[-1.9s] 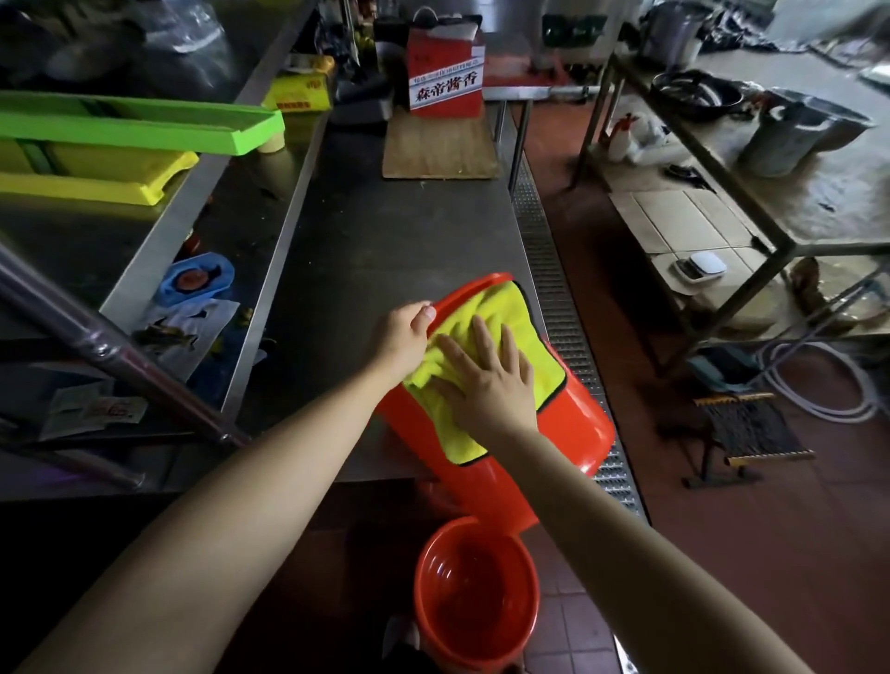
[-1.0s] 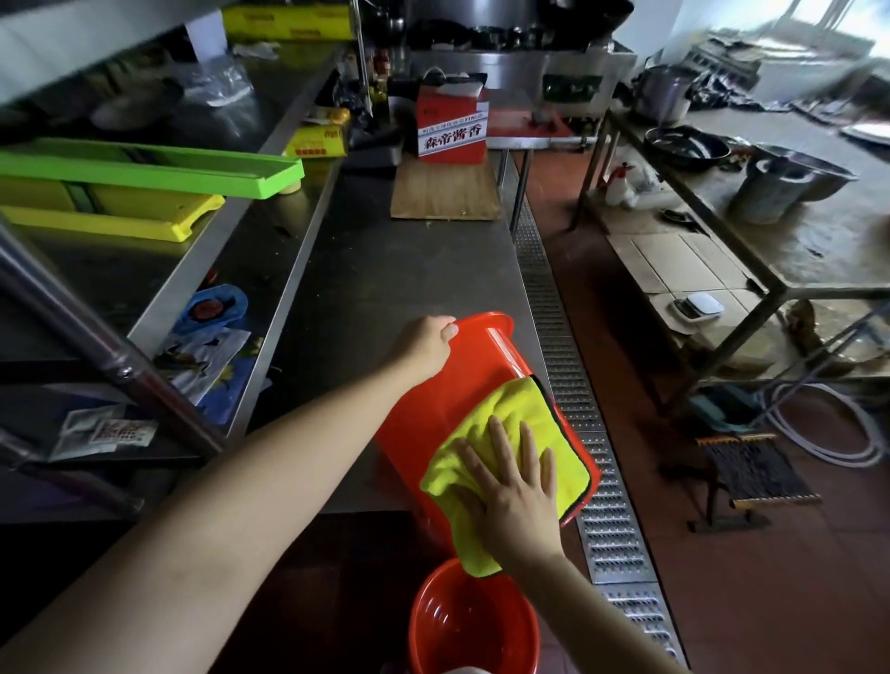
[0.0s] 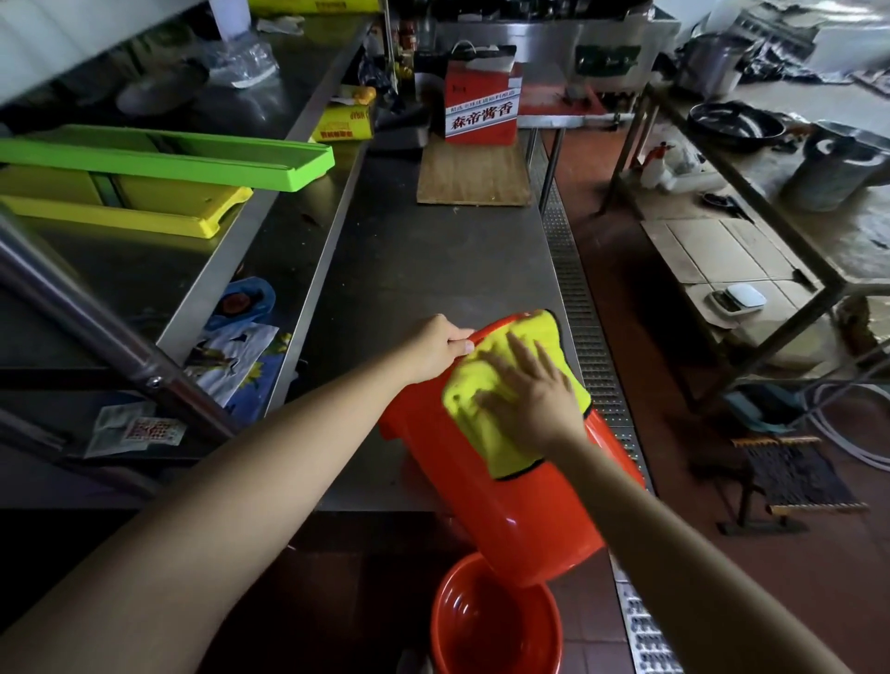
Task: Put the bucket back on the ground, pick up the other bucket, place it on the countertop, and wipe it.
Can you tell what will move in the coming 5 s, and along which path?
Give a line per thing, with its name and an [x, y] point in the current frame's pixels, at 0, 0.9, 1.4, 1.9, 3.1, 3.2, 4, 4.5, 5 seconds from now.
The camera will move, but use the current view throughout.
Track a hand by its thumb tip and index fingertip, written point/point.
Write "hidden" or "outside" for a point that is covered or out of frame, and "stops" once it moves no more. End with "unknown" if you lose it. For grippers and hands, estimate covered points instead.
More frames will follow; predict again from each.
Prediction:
yellow cleaning cloth: [515, 389] [540, 376] [511, 438] [508, 477] [595, 475] [587, 507] [506, 453] [498, 419] [566, 525]
left hand: [469, 340]/[469, 327] [479, 336]/[477, 325] [476, 342]/[473, 330] [477, 341]/[474, 330] [474, 342]/[470, 329] [475, 341]/[471, 328] [472, 343]/[472, 333] [463, 351]/[461, 340] [444, 365]/[443, 349]
right hand: [478, 396]/[486, 354] [520, 364]/[534, 337] [474, 472]/[472, 415] [459, 526]/[459, 472] [592, 468]/[607, 433] [559, 522]/[577, 468] [467, 484]/[481, 435] [461, 430]/[475, 382] [532, 545]/[547, 486]

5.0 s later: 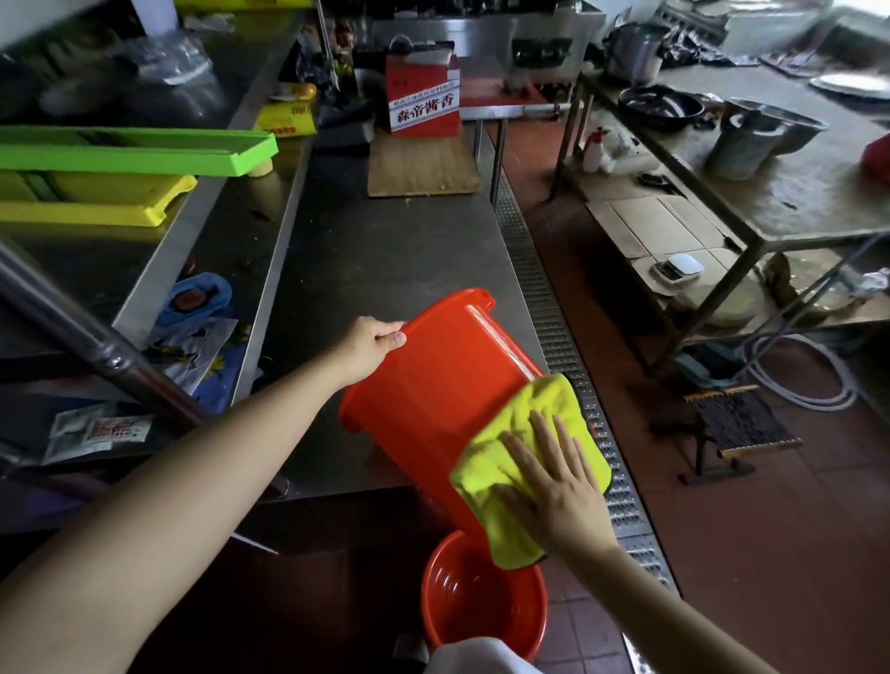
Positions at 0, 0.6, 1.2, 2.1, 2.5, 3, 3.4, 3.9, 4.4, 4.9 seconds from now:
red plastic bucket with wire handle: [462, 410] [462, 415] [458, 416] [440, 420] [458, 415] [485, 410] [487, 412] [477, 413] [478, 410] [472, 416]
yellow cleaning cloth: [528, 464] [460, 391] [450, 383] [514, 459] [507, 454] [476, 390] [461, 397] [475, 366] [447, 388] [492, 352]
left hand: [403, 333]/[402, 320] [370, 356]/[368, 344] [354, 370]/[357, 359] [400, 343]/[374, 321] [416, 305]/[427, 315] [402, 345]/[400, 335] [451, 315]/[435, 327] [440, 320]/[416, 332] [432, 326]/[407, 335] [428, 332]/[400, 342]
right hand: [499, 487]/[509, 433] [427, 406]/[436, 359] [418, 390]/[422, 347] [487, 485]/[479, 438] [481, 473]/[475, 426] [438, 402]/[443, 362] [426, 419]/[428, 381] [449, 371]/[455, 336] [409, 416]/[416, 372] [478, 349]/[483, 319]

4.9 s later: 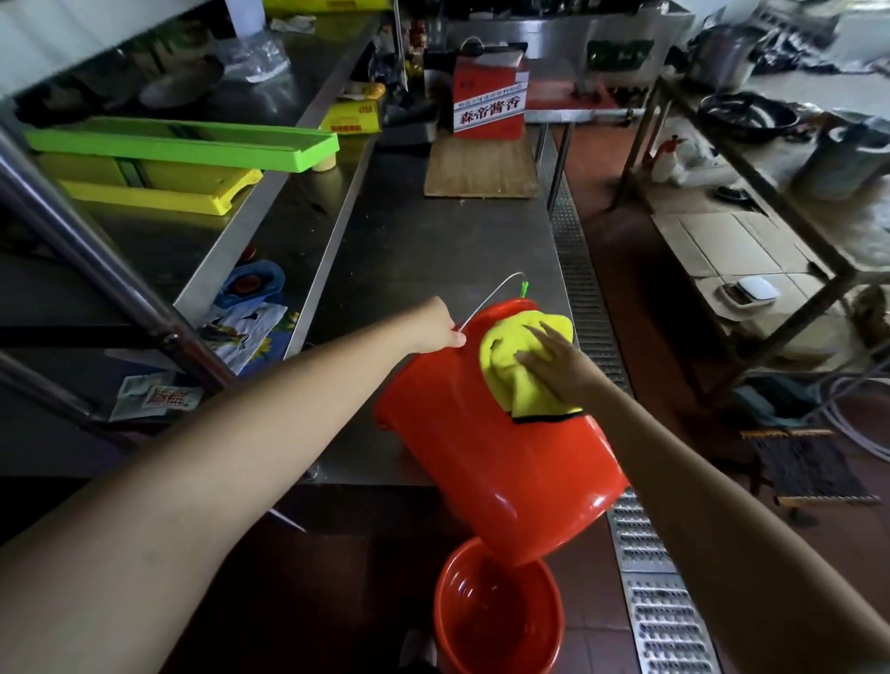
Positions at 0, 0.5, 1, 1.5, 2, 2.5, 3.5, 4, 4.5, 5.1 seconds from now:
yellow cleaning cloth: [528, 364] [488, 433] [511, 409] [569, 408] [540, 446] [578, 494] [556, 484] [491, 390] [564, 475] [558, 449]
left hand: [464, 338]/[435, 346] [462, 341]/[435, 347] [463, 339]/[439, 341] [464, 334]/[446, 333] [462, 337]/[444, 335] [477, 332]/[460, 323] [485, 330]/[467, 317] [473, 333]/[453, 327] [467, 339]/[448, 322] [461, 343]/[443, 328]
right hand: [515, 360]/[523, 330] [450, 461]/[450, 418] [466, 422]/[480, 381] [568, 396]/[570, 374] [522, 458]/[514, 423] [554, 511]/[555, 470] [516, 514]/[524, 468] [454, 403]/[462, 362] [529, 483]/[536, 437] [527, 452]/[532, 408]

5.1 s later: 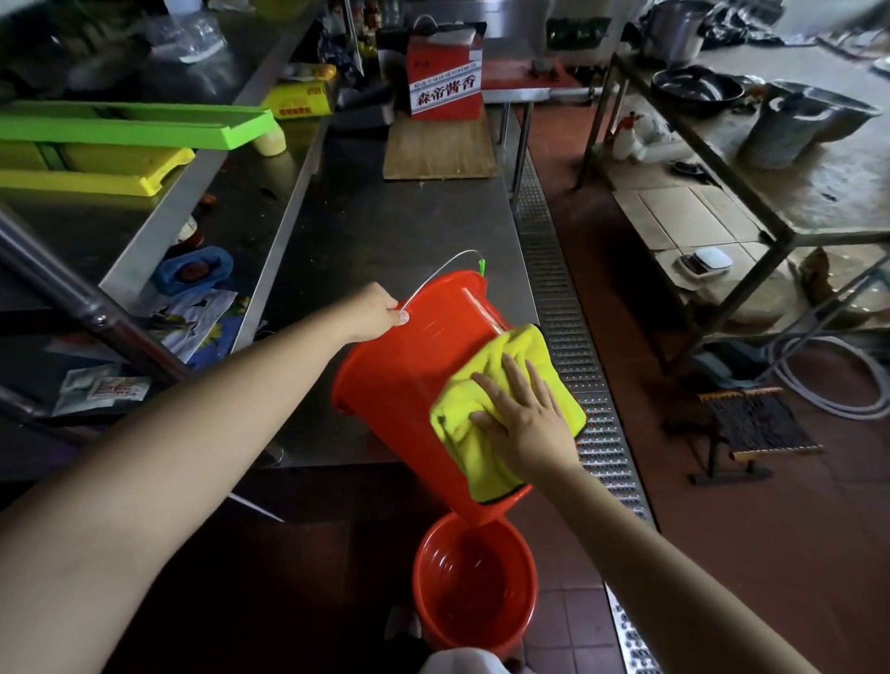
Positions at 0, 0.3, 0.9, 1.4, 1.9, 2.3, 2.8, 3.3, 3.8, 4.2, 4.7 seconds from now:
red plastic bucket with wire handle: [448, 393] [445, 398] [450, 396] [448, 397] [450, 385] [452, 382] [463, 374] [474, 362] [476, 373] [455, 383] [449, 372]
yellow cleaning cloth: [503, 410] [513, 436] [475, 371] [491, 398] [477, 364] [532, 408] [590, 436] [601, 448] [533, 349] [494, 343] [470, 301]
left hand: [407, 315]/[391, 303] [391, 326]/[378, 313] [382, 328]/[365, 317] [374, 330]/[360, 319] [383, 319]/[366, 309] [458, 375]/[455, 335] [548, 482]/[519, 400] [537, 426]/[534, 349] [443, 329]/[415, 277] [409, 367]/[408, 334] [410, 389]/[404, 349]
right hand: [474, 414]/[479, 374] [482, 439]/[483, 396] [449, 369]/[453, 334] [460, 395]/[462, 358] [450, 362]/[452, 332] [522, 407]/[527, 387] [607, 433]/[605, 412] [616, 444]/[614, 419] [528, 342]/[526, 316] [476, 338]/[475, 315] [408, 299]/[433, 268]

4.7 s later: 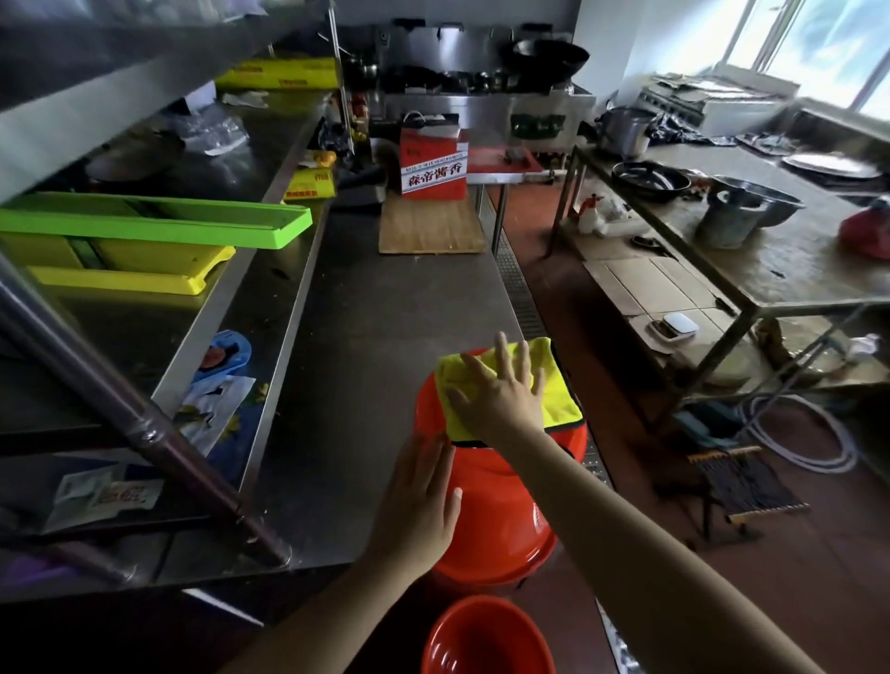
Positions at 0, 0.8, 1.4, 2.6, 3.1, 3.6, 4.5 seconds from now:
red plastic bucket with wire handle: [495, 466] [484, 446] [486, 449] [505, 462] [503, 462] [501, 456] [505, 448]
yellow cleaning cloth: [508, 389] [499, 384] [544, 392] [523, 426] [568, 441] [553, 454] [518, 386]
left hand: [457, 485]/[445, 441] [464, 491]/[448, 441] [464, 487]/[450, 437] [477, 496]/[459, 444] [482, 491]/[463, 442] [488, 485]/[466, 439] [485, 480]/[466, 439]
right hand: [448, 389]/[467, 356] [449, 383]/[458, 362] [524, 394]/[512, 371] [488, 435]/[468, 405] [541, 443]/[523, 416] [509, 455]/[484, 426] [494, 380]/[472, 366]

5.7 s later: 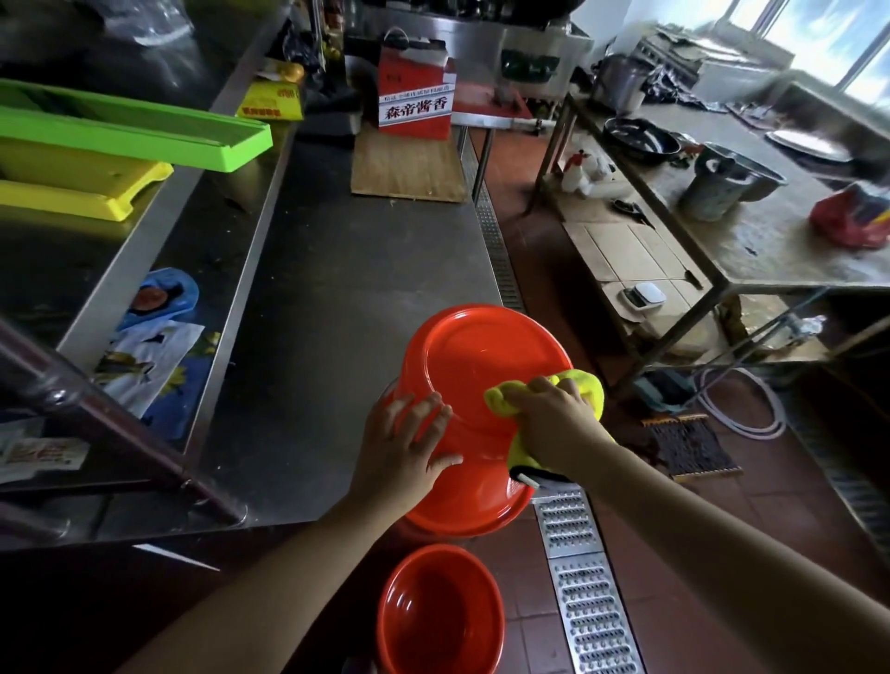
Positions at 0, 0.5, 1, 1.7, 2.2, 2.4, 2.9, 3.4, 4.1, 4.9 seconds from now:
red plastic bucket with wire handle: [477, 414] [475, 414] [472, 411] [482, 420] [470, 428] [466, 430] [452, 420] [465, 406] [483, 418] [441, 416]
yellow cleaning cloth: [548, 417] [558, 415] [486, 336] [561, 435] [499, 410] [476, 385] [439, 349] [488, 315] [572, 415] [496, 430]
left hand: [458, 452]/[442, 405] [461, 455]/[445, 406] [462, 446]/[443, 402] [462, 453]/[446, 400] [417, 457]/[399, 431] [430, 482]/[419, 465] [468, 456]/[462, 410] [474, 449]/[465, 417] [476, 446]/[463, 414] [383, 413]/[384, 384]
right hand: [528, 414]/[501, 389] [538, 411]/[508, 389] [461, 338]/[436, 323] [533, 430]/[501, 407] [494, 451]/[458, 439] [457, 421]/[423, 413] [417, 366]/[386, 367] [473, 305]/[462, 292] [556, 394]/[550, 371] [474, 448]/[443, 414]

